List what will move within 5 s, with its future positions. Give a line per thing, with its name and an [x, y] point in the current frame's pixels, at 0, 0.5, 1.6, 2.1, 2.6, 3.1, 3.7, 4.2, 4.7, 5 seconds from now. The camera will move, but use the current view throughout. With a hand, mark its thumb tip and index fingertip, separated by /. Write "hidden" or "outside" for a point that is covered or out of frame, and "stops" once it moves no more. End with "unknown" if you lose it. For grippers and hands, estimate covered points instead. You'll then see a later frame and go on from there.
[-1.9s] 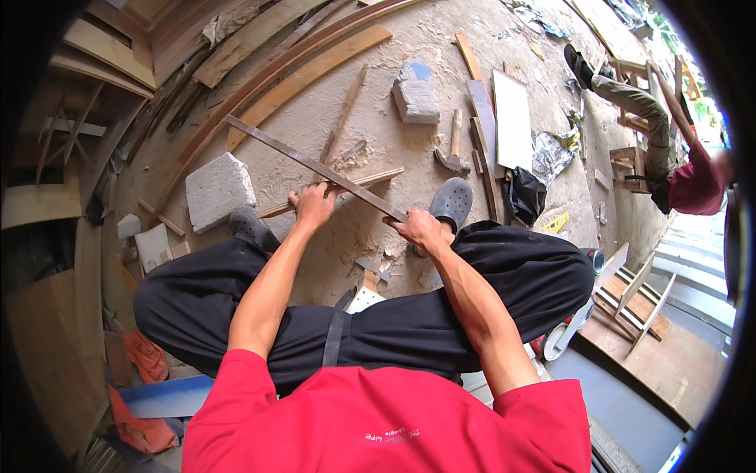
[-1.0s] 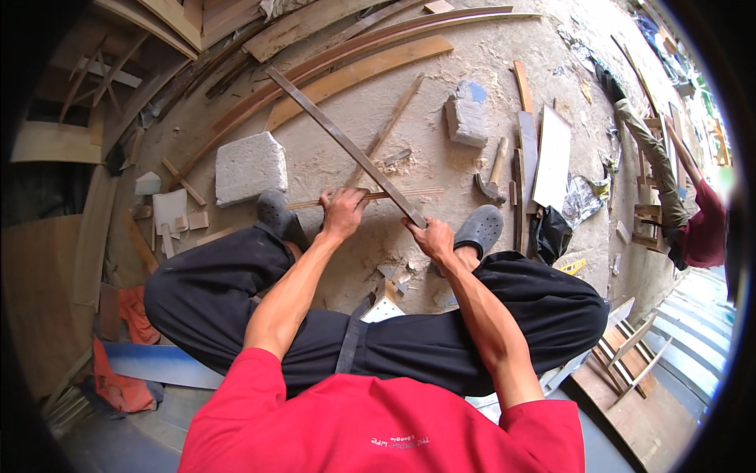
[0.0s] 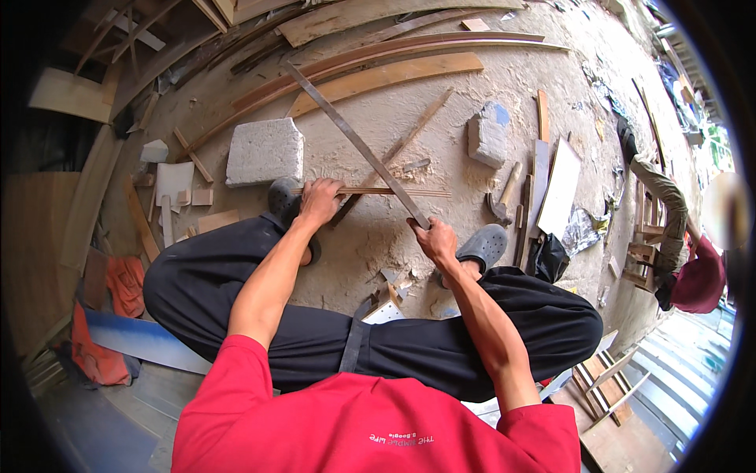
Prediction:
long thin wooden strip: [359, 144] [363, 139] [366, 141] [398, 132] [397, 141] [406, 137] stops
left hand: [342, 196]/[344, 187] [343, 197]/[347, 187] [347, 198]/[349, 188] [341, 197]/[348, 186] [343, 197]/[349, 187] [346, 195]/[350, 186] [349, 194]/[351, 186] [349, 194]/[351, 186] [352, 195]/[351, 185] [361, 194]/[354, 184]
right hand: [409, 222]/[426, 228] [410, 223]/[424, 226] [411, 225]/[424, 228] [435, 218]/[447, 223] [436, 228]/[449, 235] [434, 225]/[444, 230] [434, 224]/[445, 230] [434, 224]/[445, 231] [436, 225]/[447, 224] [443, 225]/[453, 206]

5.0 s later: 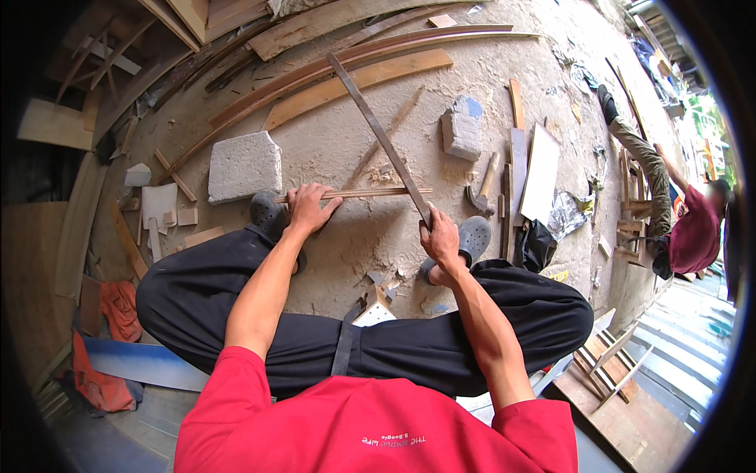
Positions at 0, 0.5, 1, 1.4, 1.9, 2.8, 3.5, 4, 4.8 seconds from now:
long thin wooden strip: [383, 138] [378, 144] [375, 137] [330, 149] [344, 148] [355, 148] [367, 147] [365, 148] [335, 153]
left hand: [339, 200]/[331, 191] [341, 202]/[334, 192] [341, 201]/[334, 192] [339, 201]/[332, 193] [340, 201]/[331, 192] [322, 215]/[293, 208] [345, 237]/[341, 219] [341, 195]/[335, 199] [314, 181]/[328, 183]
right hand: [424, 222]/[431, 202] [421, 218]/[436, 205] [404, 219]/[425, 199] [373, 229]/[380, 218] [374, 235]/[386, 228] [375, 235]/[385, 230] [384, 235]/[393, 229] [385, 236]/[394, 232] [368, 237]/[377, 230]

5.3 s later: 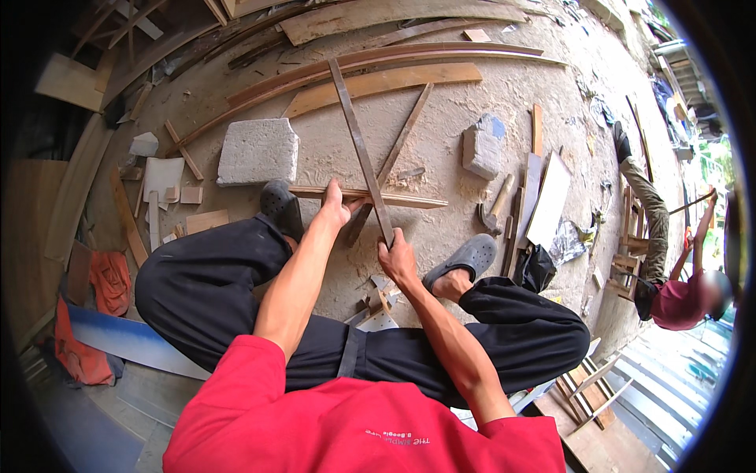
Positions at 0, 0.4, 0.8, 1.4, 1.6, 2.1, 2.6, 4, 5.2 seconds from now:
rectangular plywood board: [366, 196] [365, 201] [368, 201] [375, 197] [376, 198] [380, 198] [381, 199] [378, 201] [386, 204]
long thin wooden strip: [361, 150] [356, 156] [363, 156] [375, 156] [380, 160] [381, 161] [380, 161] [379, 162] [431, 154]
left hand: [334, 179]/[347, 183] [334, 186]/[348, 190] [343, 186]/[354, 189] stops
right hand: [382, 240]/[391, 237] [379, 247]/[390, 241] [383, 248]/[393, 243] [388, 232]/[387, 242] [390, 221]/[386, 232] [387, 218]/[383, 229] [386, 217]/[384, 229] [387, 217]/[382, 231] [430, 199]/[428, 212]

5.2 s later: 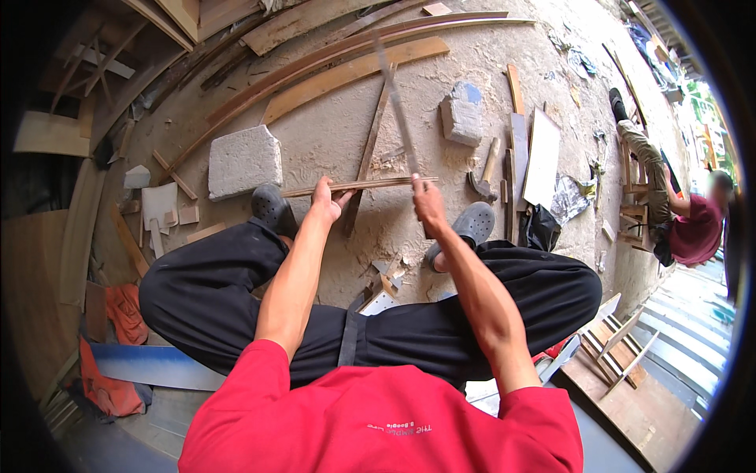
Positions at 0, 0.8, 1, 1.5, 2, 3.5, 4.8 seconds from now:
rectangular plywood board: [360, 186] [326, 186] [300, 185] [276, 180] [272, 190] [494, 149] [499, 147]
long thin wooden strip: [404, 131] [425, 133] [403, 135] [371, 136] [354, 146] [359, 165] [373, 147]
left hand: [327, 178]/[332, 182] [285, 189]/[300, 193] [248, 189]/[262, 192] [226, 199]/[241, 198] [222, 209]/[239, 211] [372, 165]/[351, 163] [378, 153]/[363, 146]
right hand: [411, 175]/[413, 189] [417, 200]/[425, 206] [399, 203]/[408, 209] [386, 208]/[397, 211] [379, 213]/[392, 207] [534, 149]/[540, 152] [530, 152]/[538, 156]

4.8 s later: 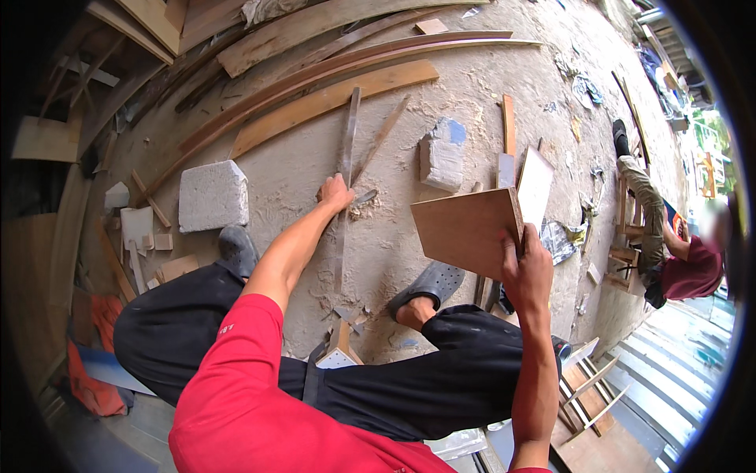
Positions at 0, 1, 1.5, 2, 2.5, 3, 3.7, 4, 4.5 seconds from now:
rectangular plywood board: [468, 232] [446, 233] [459, 233] [443, 245] stops
long thin wooden strip: [345, 189] [347, 190] [347, 190] [347, 190] [372, 200] [357, 188] [358, 183] [357, 180] [363, 179]
left hand: [353, 191]/[338, 181] [343, 198]/[331, 198] [321, 248]/[311, 235] [319, 256]/[310, 241] [325, 257]/[315, 255] [323, 256]/[318, 264] [319, 260]/[317, 263] [323, 262]/[315, 262] [327, 263]/[318, 265]
right hand: [507, 234]/[517, 236] [494, 227]/[502, 227] [518, 238]/[529, 247] [356, 256]/[375, 251] [338, 260]/[350, 260] [329, 260]/[347, 238] [332, 268]/[349, 235] [325, 268]/[346, 236] [331, 271]/[349, 236]

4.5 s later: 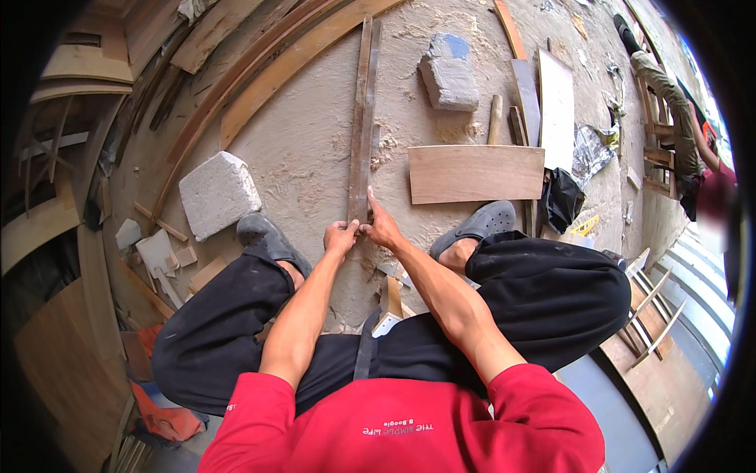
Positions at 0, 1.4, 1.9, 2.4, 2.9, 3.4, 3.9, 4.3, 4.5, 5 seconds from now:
long thin wooden strip: [369, 122] [373, 123] [378, 125] [383, 124] [382, 126] [372, 125] [380, 123] [382, 127] [386, 123] [385, 131]
left hand: [357, 221]/[348, 226] [359, 222]/[351, 213] [339, 218]/[334, 211] [353, 220]/[337, 204] [355, 232]/[338, 205] [355, 223]/[336, 192] [360, 223]/[341, 197] [362, 220]/[344, 197] [365, 220]/[346, 197] [365, 212]/[341, 199]
right hand: [363, 228]/[371, 186] [367, 227]/[372, 200] [371, 225]/[379, 196] [366, 221]/[381, 197] [372, 228]/[389, 209] [364, 223]/[367, 202] [382, 219]/[400, 198] [373, 223]/[391, 209] [375, 218]/[393, 204] [403, 199]/[419, 192]

